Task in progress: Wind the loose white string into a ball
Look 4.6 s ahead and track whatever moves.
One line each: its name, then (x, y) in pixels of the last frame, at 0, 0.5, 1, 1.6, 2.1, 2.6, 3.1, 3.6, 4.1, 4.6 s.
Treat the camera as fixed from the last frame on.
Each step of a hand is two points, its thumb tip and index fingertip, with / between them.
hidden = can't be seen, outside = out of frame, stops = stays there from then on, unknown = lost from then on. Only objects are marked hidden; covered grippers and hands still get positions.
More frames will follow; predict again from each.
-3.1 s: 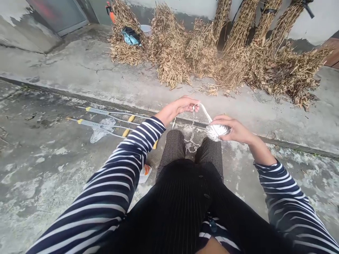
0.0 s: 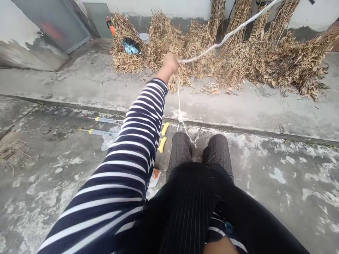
ball of white string: hidden hidden outside outside (244, 39) (267, 38) (290, 54) (285, 89) (266, 79) hidden
left hand: (180, 64)/(180, 63) (203, 100)/(206, 97) (221, 48)/(223, 51) (199, 123)/(201, 123) (242, 60)/(240, 58) (241, 59)/(241, 65) (242, 62)/(242, 63) (241, 92)/(240, 95) (243, 86)/(251, 72) (234, 85)/(240, 86)

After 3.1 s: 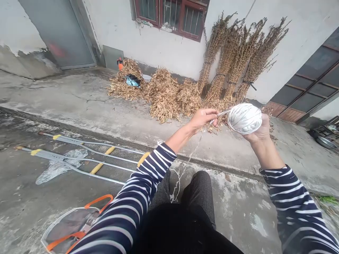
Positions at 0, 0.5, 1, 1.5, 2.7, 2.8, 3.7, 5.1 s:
ball of white string: (245, 119) (245, 138) (234, 130) hidden (218, 157) (218, 157) (235, 149) (224, 160)
left hand: (220, 117)/(220, 117) (220, 135)/(219, 136) (221, 131)/(226, 123) (215, 129)/(219, 130) (202, 141)/(201, 142) (202, 141)/(199, 142) (209, 152)/(207, 155) (207, 162)/(202, 168)
right hand: (252, 114)/(242, 108) (254, 137)/(241, 123) (241, 127)/(232, 117) unknown

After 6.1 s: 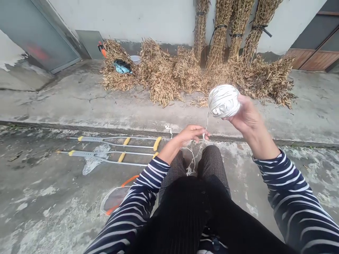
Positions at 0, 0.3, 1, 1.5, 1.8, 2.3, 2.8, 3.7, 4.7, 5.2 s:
ball of white string: (224, 102) (225, 96) (230, 95) (232, 98) (244, 104) (227, 108) (215, 102) (225, 84) outside outside
left hand: (208, 130)/(208, 134) (210, 116)/(209, 107) (208, 109)/(211, 111) (216, 118)/(216, 115) (209, 116)/(214, 114) (208, 117)/(206, 125) (207, 104)/(204, 107) (216, 107)/(214, 110) (196, 119)/(193, 123) (217, 83)/(222, 89)
right hand: (234, 96)/(222, 91) (236, 90)/(226, 88) (238, 86)/(228, 86) (241, 90)/(230, 86) (258, 94)/(237, 87) (237, 104)/(225, 92) (224, 100)/(217, 91) (229, 78)/(231, 75) outside unknown

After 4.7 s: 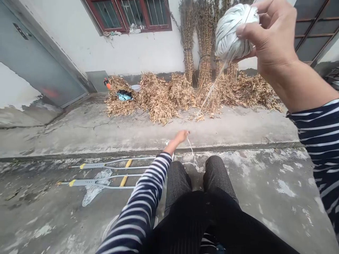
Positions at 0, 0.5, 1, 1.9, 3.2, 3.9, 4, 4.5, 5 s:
ball of white string: (236, 32) (237, 31) (237, 30) (211, 69) (196, 85) (199, 121) (197, 124) (205, 132) (215, 141)
left hand: (193, 131)/(191, 135) (206, 99)/(211, 103) (177, 91)/(178, 96) (208, 107)/(207, 100) (206, 123)/(205, 128) (188, 102)/(193, 100) (188, 103)/(193, 100) (188, 109)/(193, 114) (188, 111)/(191, 110)

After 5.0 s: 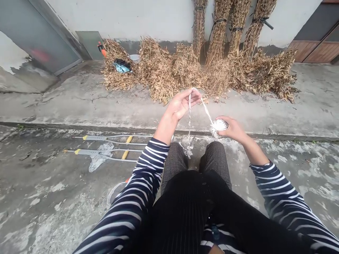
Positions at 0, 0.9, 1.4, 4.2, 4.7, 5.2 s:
ball of white string: (219, 128) (214, 127) (217, 129) hidden hidden (253, 26)
left hand: (193, 90)/(197, 90) (199, 112)/(201, 112) (206, 119)/(203, 122) (165, 93)/(166, 96) (186, 64)/(190, 69) unknown
right hand: (218, 133)/(215, 121) (219, 123)/(208, 115) (221, 126)/(212, 118) unknown

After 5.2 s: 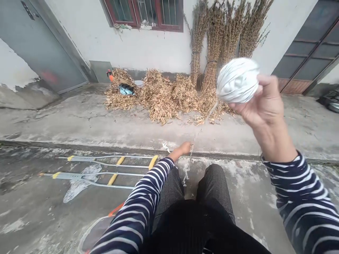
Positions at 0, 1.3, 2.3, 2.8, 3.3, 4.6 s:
ball of white string: (238, 80) (228, 130) (231, 132) (231, 127) (215, 130) (210, 147)
right hand: (249, 77)/(239, 75) (235, 127)/(227, 124) (240, 131)/(236, 121) (238, 124)/(228, 122) (220, 126)/(213, 125) (210, 150)/(206, 139)

